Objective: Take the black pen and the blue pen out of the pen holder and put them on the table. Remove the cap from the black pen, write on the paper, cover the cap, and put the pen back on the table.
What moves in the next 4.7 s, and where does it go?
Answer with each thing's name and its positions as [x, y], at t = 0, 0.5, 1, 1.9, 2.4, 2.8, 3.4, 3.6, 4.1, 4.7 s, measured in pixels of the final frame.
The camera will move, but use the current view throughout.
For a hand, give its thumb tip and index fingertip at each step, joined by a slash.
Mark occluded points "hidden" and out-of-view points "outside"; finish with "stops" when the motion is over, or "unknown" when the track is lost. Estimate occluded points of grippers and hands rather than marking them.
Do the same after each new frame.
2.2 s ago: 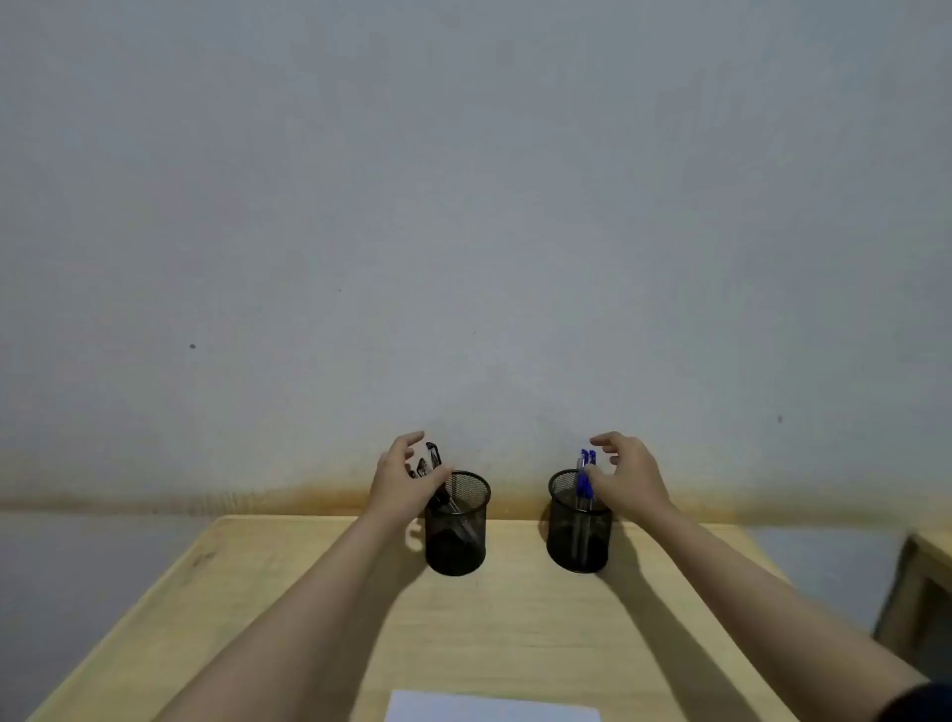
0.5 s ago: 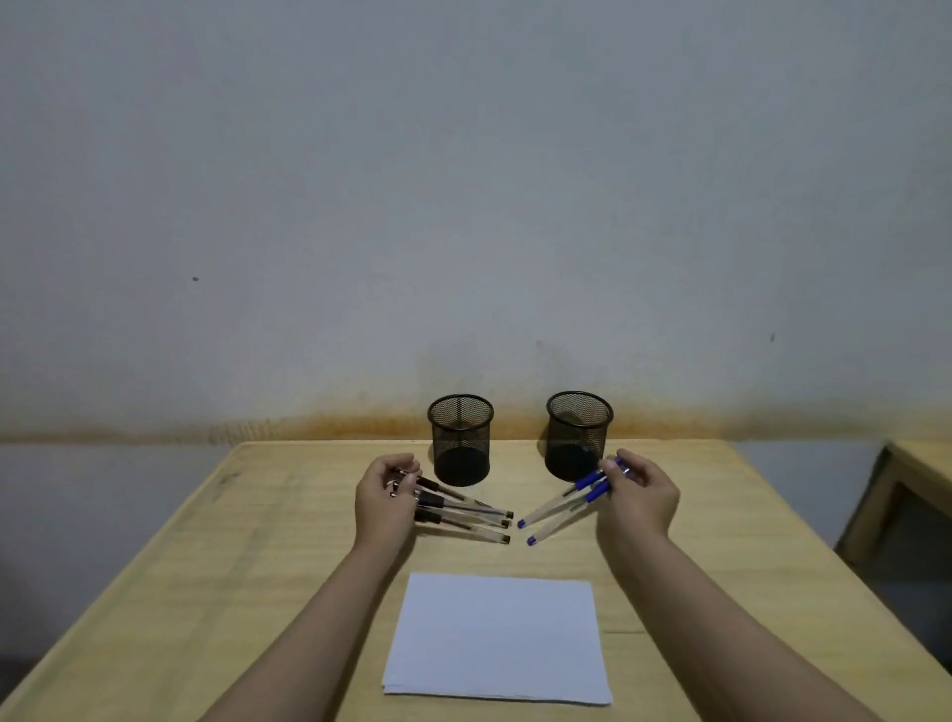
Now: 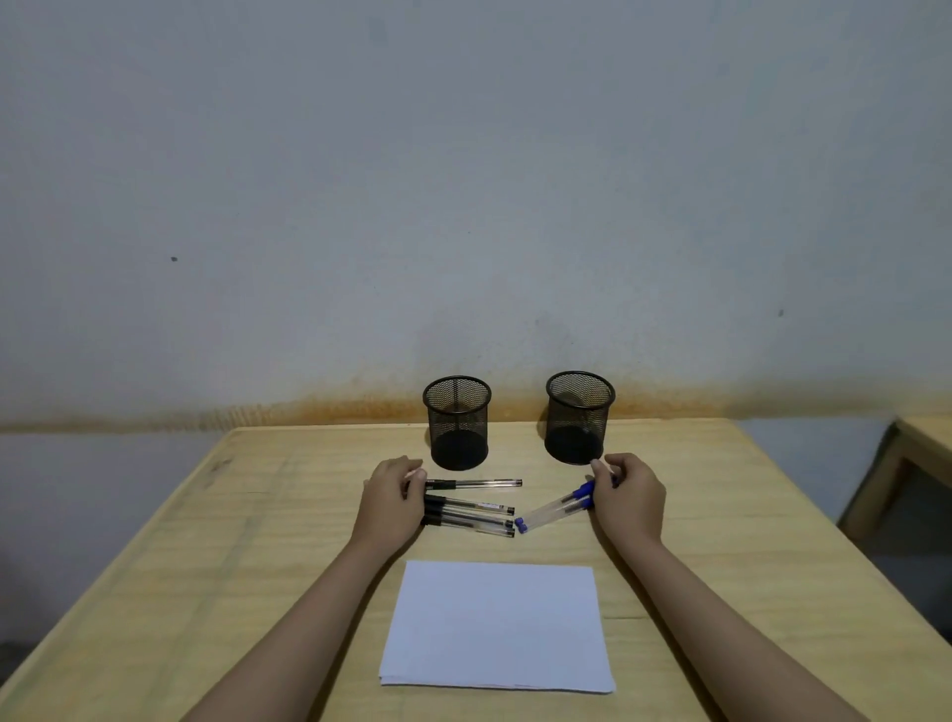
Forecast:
black gel pen: [461, 524] [445, 525] [451, 522] [517, 495] [617, 473] [538, 506] [495, 518] [482, 525] [469, 535] [473, 533]
black gel pen: [464, 517] [421, 532] stops
black gel pen: [466, 506] [428, 520] stops
pair of blue gel pens: [565, 506] [585, 518] stops
black pen cap: hidden [401, 522] [406, 526] [360, 547] [333, 559] [348, 576] stops
left hand: [418, 472]/[422, 464] [422, 595]/[432, 580] [424, 601]/[430, 566] [461, 540]/[464, 522] [339, 562]/[342, 558] [367, 570]/[368, 549] [435, 659]/[427, 576] [433, 661]/[423, 573] stops
right hand: [600, 458]/[604, 458] [490, 512]/[491, 506] [490, 515]/[490, 518] [493, 504]/[485, 511] [575, 474]/[572, 484] [498, 516]/[498, 514] [452, 530]/[461, 533] [437, 531]/[453, 543] [435, 549]/[447, 552] [440, 546]/[448, 552]

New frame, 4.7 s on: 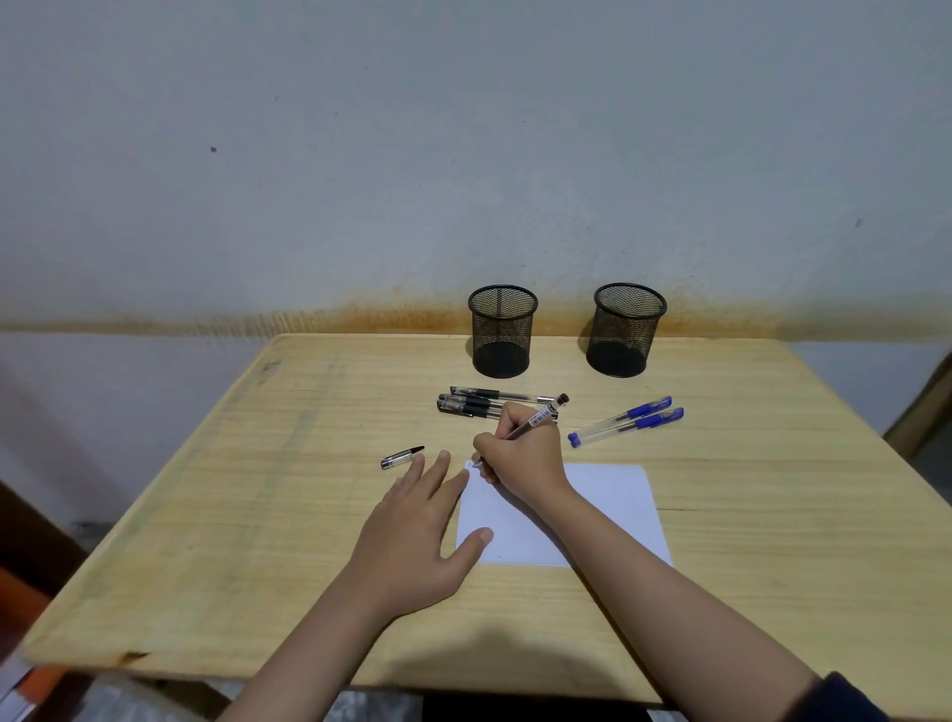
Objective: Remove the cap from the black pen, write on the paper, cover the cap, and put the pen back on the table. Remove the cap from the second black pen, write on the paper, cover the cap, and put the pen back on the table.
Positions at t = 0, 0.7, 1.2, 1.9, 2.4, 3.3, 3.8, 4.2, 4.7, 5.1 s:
black gel pen: [521, 430] [525, 428] [522, 425] [531, 417] [531, 410] [446, 486] [349, 508] [356, 505] stops
black gel pen: [476, 412] [476, 412] [476, 412] [476, 412] [476, 412] [476, 412] [476, 412] [476, 412] [477, 419] [438, 433]
black pen cap: [402, 457] [402, 457] [405, 457] [437, 425] [442, 424] [442, 415] [379, 450] [385, 440] stops
black pen cap: hidden hidden hidden hidden hidden hidden [447, 406] [447, 408] [446, 409] [407, 414]
left hand: [486, 530]/[469, 459] [486, 528]/[469, 461] [408, 464]/[410, 448] [437, 431]/[445, 416] [445, 430]/[457, 414] [400, 452]/[388, 405] [336, 499]/[329, 440] [334, 499]/[328, 441] [336, 500]/[327, 441] [396, 453]/[390, 393]
right hand: [488, 441]/[497, 446] [492, 439]/[505, 442] [471, 425]/[484, 426] [478, 420]/[476, 420] [475, 416]/[473, 414] [431, 450]/[439, 419] [353, 466]/[380, 452] [417, 414]/[426, 405] [486, 406]/[494, 407] [467, 421]/[473, 429]

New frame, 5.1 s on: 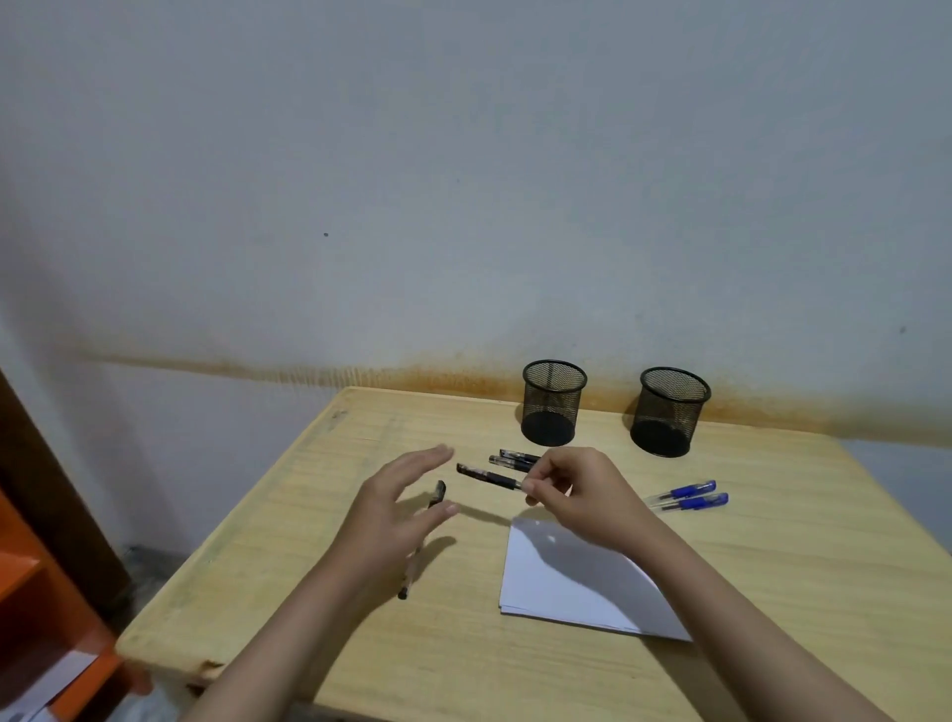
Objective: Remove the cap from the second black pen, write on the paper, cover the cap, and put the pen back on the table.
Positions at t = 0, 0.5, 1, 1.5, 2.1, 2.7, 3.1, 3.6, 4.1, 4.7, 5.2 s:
black gel pen: [518, 485] [611, 477] [585, 508] [675, 488] [619, 495] [584, 496] [581, 495] [581, 499] [589, 498] [605, 495] [575, 494]
black pen cap: [469, 470] [504, 477] [478, 495] [348, 480] [376, 526] stops
left hand: [457, 505]/[457, 450] [514, 485]/[531, 468] [486, 499]/[504, 489] [353, 494]/[369, 487] [377, 522]/[383, 493] [528, 573]/[520, 521] [527, 574]/[520, 518] [528, 573]/[520, 518] [528, 573]/[520, 518] [525, 559]/[519, 518] [369, 531]/[378, 521]
right hand: [522, 483]/[527, 491] [551, 483]/[548, 469] [511, 499]/[519, 492] [582, 456]/[592, 455] [561, 480]/[565, 489] [538, 492]/[557, 507] [547, 505]/[563, 510] [546, 504]/[564, 511] [549, 505]/[566, 513] [555, 479]/[571, 497] [530, 488]/[532, 491]

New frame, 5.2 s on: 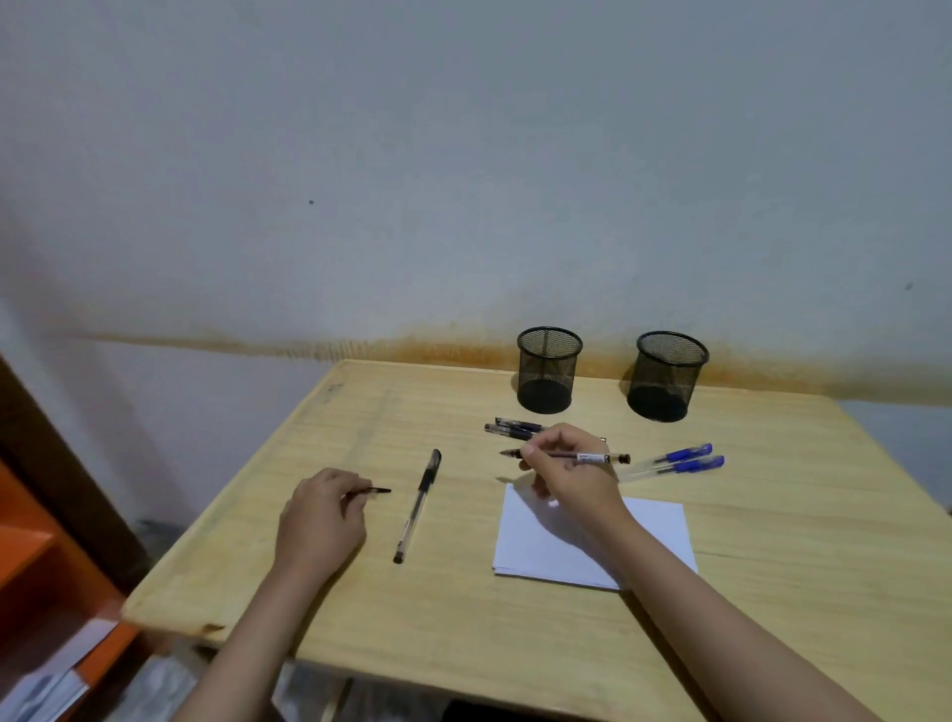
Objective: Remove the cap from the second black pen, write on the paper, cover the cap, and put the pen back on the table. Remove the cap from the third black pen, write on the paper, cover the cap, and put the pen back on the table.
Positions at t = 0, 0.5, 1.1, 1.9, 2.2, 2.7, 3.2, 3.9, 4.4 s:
black gel pen: [565, 456] [573, 494] [658, 532] outside outside hidden hidden hidden hidden
black gel pen: [518, 433] [518, 433] [518, 433] [518, 433] [518, 433] [518, 433] [518, 433] [536, 440] [567, 458]
black pen cap: [369, 491] [471, 477] [573, 505] outside hidden hidden hidden hidden hidden
black pen cap: [495, 429] [495, 429] [495, 429] [495, 429] [495, 429] [495, 429] [495, 429] [491, 434] [507, 461]
left hand: [364, 498]/[373, 488] [461, 485]/[475, 476] [557, 503]/[588, 495] outside outside [922, 675]/[909, 617] [544, 533]/[517, 482] [532, 534]/[505, 478] [504, 468]/[518, 443]
right hand: [522, 452]/[524, 455] [536, 487]/[544, 495] [606, 528]/[619, 521] outside outside outside [619, 490]/[616, 494] [558, 442]/[554, 443] [605, 460]/[607, 450]

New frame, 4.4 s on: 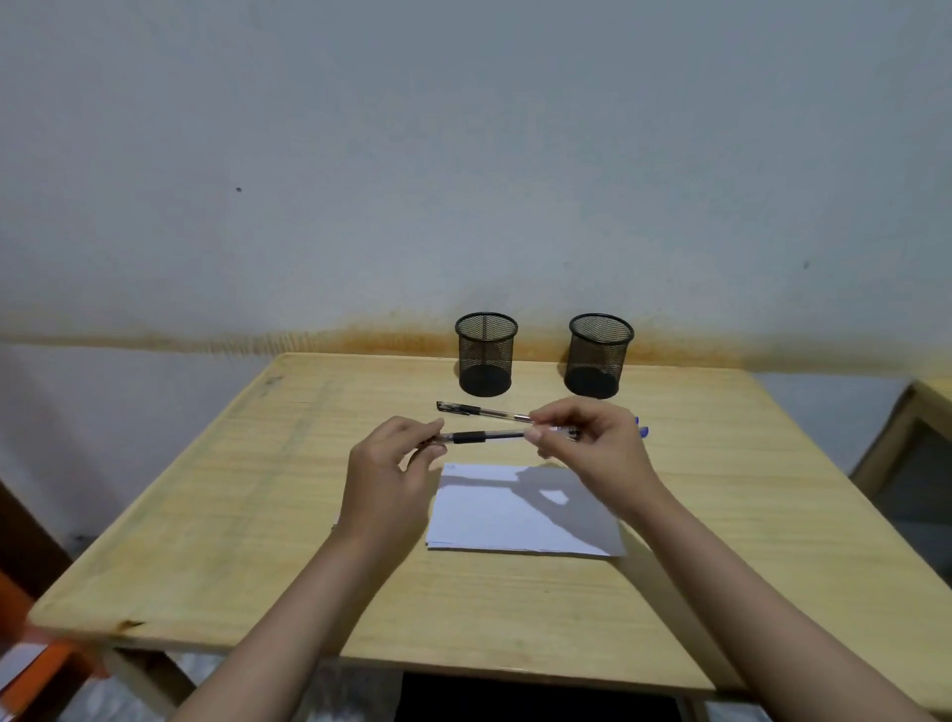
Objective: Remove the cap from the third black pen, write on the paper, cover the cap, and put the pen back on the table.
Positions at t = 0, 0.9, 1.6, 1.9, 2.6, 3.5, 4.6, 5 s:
black gel pen: [503, 436] [496, 429] [532, 437] [532, 432] [514, 437] [510, 442] [517, 441] [518, 440]
black pen cap: [437, 439] [418, 436] [321, 473] stops
left hand: [435, 446]/[447, 421] [429, 441]/[435, 427] [313, 468]/[325, 458] [313, 453]/[322, 441] [455, 502]/[447, 461] stops
right hand: [528, 432]/[528, 422] [465, 432]/[464, 426] [493, 435]/[491, 440] [493, 432]/[494, 431] [473, 438]/[488, 446] [475, 447]/[489, 452] stops

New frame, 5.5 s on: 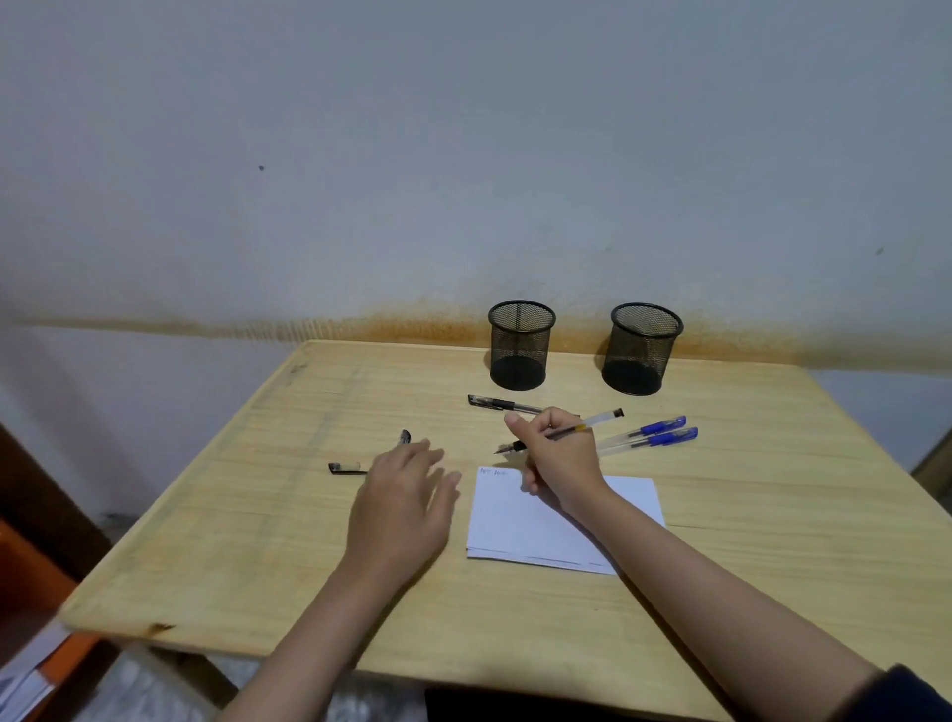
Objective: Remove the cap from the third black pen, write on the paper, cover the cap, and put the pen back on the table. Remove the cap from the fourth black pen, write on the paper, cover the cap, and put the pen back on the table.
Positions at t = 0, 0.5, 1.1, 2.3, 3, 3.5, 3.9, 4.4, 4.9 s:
black gel pen: [559, 432] [535, 459] [521, 468] [410, 492] stops
black gel pen: [522, 408] [522, 408] [522, 408] [522, 408] [522, 408] [495, 400] [496, 451] [569, 435] [623, 407]
black pen cap: [347, 469] [350, 470] [444, 468] [422, 442] stops
black pen cap: [479, 400] [479, 400] [479, 400] [479, 400] [468, 393] [460, 388] [453, 441] [485, 444] [347, 448]
left hand: [455, 474]/[442, 456] [357, 468]/[365, 459] [444, 475]/[452, 461] [353, 486]/[339, 444] [352, 482]/[341, 443] [352, 482]/[341, 441] [454, 450]/[468, 428] [492, 447]/[509, 440] [348, 453]/[356, 450]
right hand: [508, 415]/[529, 438] [497, 456]/[493, 450] [485, 467]/[488, 466] [401, 472]/[416, 451] [445, 409]/[457, 406] [501, 400]/[505, 405] [498, 448]/[495, 459] [530, 439]/[524, 435] [581, 399]/[576, 407]

